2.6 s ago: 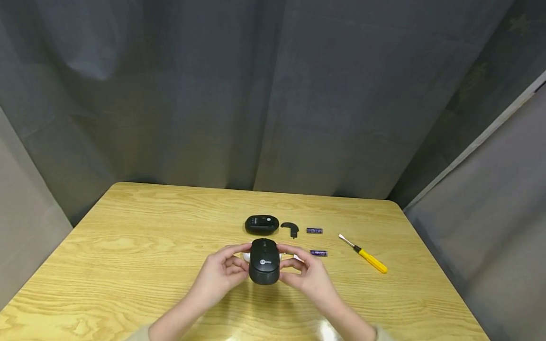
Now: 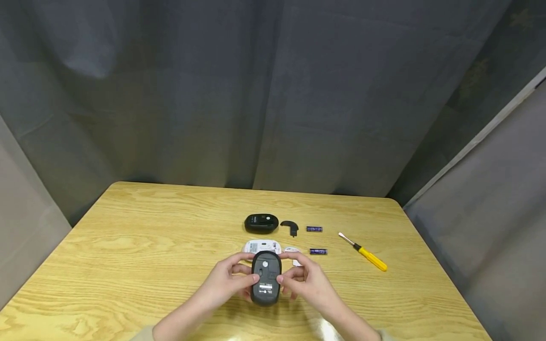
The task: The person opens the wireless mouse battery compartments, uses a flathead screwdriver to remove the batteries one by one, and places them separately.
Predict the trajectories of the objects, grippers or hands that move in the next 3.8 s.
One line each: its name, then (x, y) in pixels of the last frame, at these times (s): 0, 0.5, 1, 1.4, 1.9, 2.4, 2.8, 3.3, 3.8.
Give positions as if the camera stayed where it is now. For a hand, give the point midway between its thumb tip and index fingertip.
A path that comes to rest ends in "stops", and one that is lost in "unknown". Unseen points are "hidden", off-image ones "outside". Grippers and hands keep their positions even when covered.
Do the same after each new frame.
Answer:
black wireless mouse: (265, 278) (266, 282) (270, 286) (271, 287) (271, 288) (272, 289) (270, 289) (269, 293) (265, 292)
black curved battery cover: (272, 259) (273, 262) (278, 266) (278, 267) (278, 268) (280, 266) (280, 265) (286, 257) (295, 261)
left hand: (267, 263) (268, 267) (272, 270) (274, 271) (274, 272) (274, 274) (272, 274) (272, 276) (267, 274)
right hand: (285, 264) (283, 265) (281, 268) (282, 268) (282, 267) (284, 266) (285, 265) (292, 255) (302, 258)

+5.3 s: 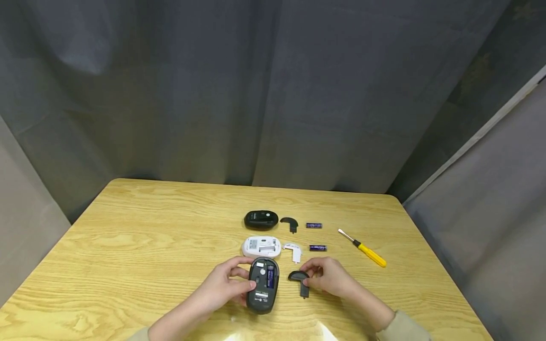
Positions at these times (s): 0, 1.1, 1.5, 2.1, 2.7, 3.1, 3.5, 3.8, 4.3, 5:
black wireless mouse: (263, 285) (264, 286) (268, 291) (268, 296) (268, 299) (272, 288) (275, 276) (274, 271) (272, 271) (268, 270)
purple AA battery: (270, 278) (273, 280) (277, 286) (278, 297) (279, 302) (282, 292) (284, 281) (283, 277) (280, 278) (276, 276)
left hand: (265, 268) (267, 269) (270, 275) (273, 278) (274, 279) (272, 268) (275, 271) stops
right hand: (309, 275) (305, 264) (295, 264) (287, 272) (287, 277) (292, 270) (297, 262) (297, 261) (294, 262) (299, 255)

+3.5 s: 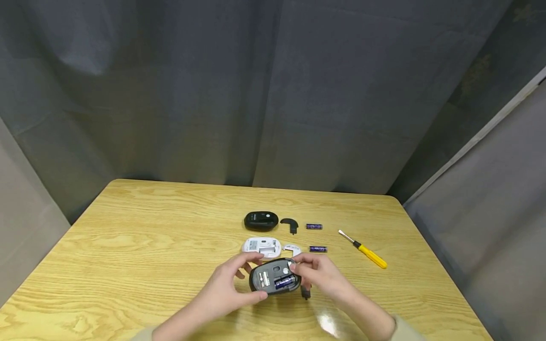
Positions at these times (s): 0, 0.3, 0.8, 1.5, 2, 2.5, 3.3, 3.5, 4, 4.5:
black wireless mouse: (275, 277) (274, 272) (271, 272) (268, 271) (260, 269) (251, 263) stops
purple AA battery: (284, 282) (282, 278) (280, 279) (275, 277) (268, 274) (259, 268) stops
left hand: (275, 272) (277, 271) (279, 271) (276, 271) (269, 268) (260, 264) stops
right hand: (297, 263) (297, 262) (294, 263) (298, 256) (317, 245) (340, 238) (363, 237) (367, 238) (365, 243) (364, 246)

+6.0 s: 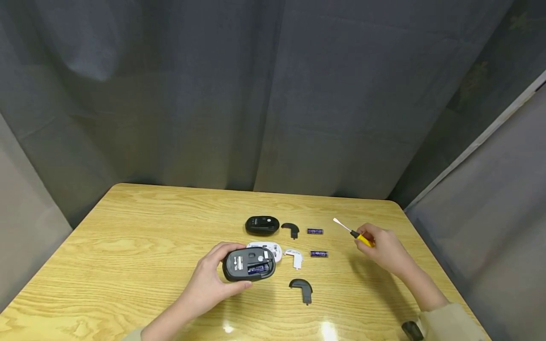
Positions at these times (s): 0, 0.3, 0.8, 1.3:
yellow-handled flathead screwdriver: (361, 239) (357, 234) (343, 236) (332, 250)
right hand: (362, 237) (359, 233) (347, 237) (335, 250)

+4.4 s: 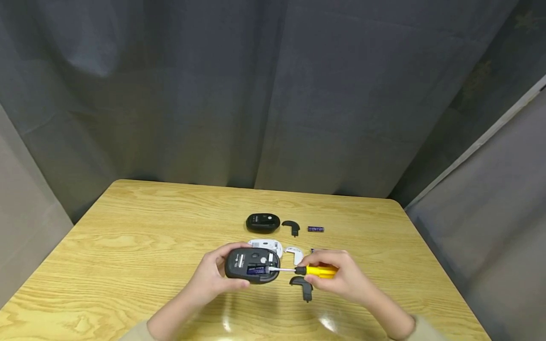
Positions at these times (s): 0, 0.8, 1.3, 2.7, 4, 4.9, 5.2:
yellow-handled flathead screwdriver: (306, 271) (303, 267) (309, 262) (363, 230) (362, 248) stops
right hand: (310, 271) (306, 267) (312, 261) (356, 232) (363, 247) (364, 242) (364, 235)

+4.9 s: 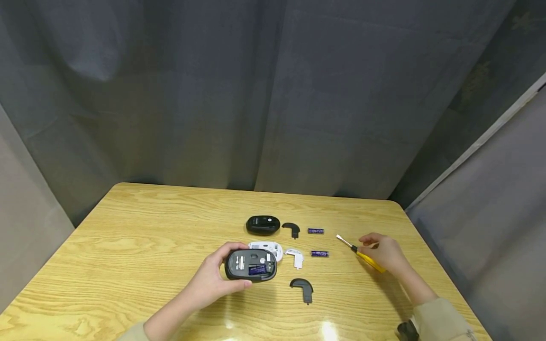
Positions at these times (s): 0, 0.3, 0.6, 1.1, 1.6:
right hand: (365, 243) (364, 237) (360, 231) (346, 231) (323, 244)

